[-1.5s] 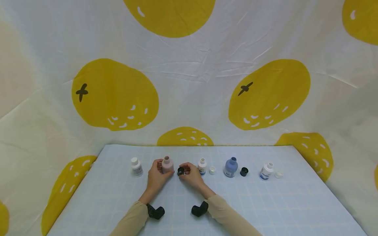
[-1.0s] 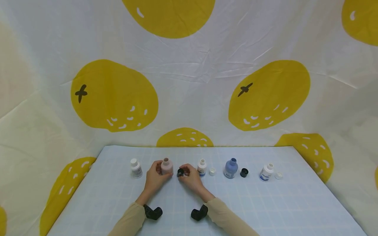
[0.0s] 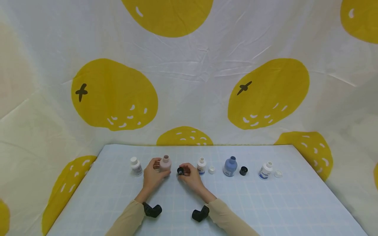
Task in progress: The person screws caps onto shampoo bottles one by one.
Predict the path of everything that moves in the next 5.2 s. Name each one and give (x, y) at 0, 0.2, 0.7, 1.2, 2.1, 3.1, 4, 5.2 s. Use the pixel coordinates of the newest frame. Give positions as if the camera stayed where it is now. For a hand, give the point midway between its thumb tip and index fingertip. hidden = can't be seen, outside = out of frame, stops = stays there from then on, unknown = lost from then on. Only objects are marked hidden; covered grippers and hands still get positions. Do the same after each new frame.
black bottle cap: (180, 171) (180, 171) (179, 169) (179, 165) (179, 162) (176, 161) stops
right hand: (178, 173) (178, 173) (177, 170) (177, 166) (177, 163) (175, 161) stops

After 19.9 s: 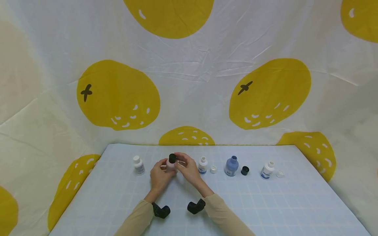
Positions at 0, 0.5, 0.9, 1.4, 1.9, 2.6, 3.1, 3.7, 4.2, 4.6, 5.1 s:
left hand: (170, 166) (168, 166) (168, 166) (164, 166) (172, 167) (197, 178) (200, 175) (199, 169) (201, 166) stops
right hand: (174, 160) (175, 162) (178, 164) (184, 165) (201, 165) (218, 169) (218, 171) (213, 171) stops

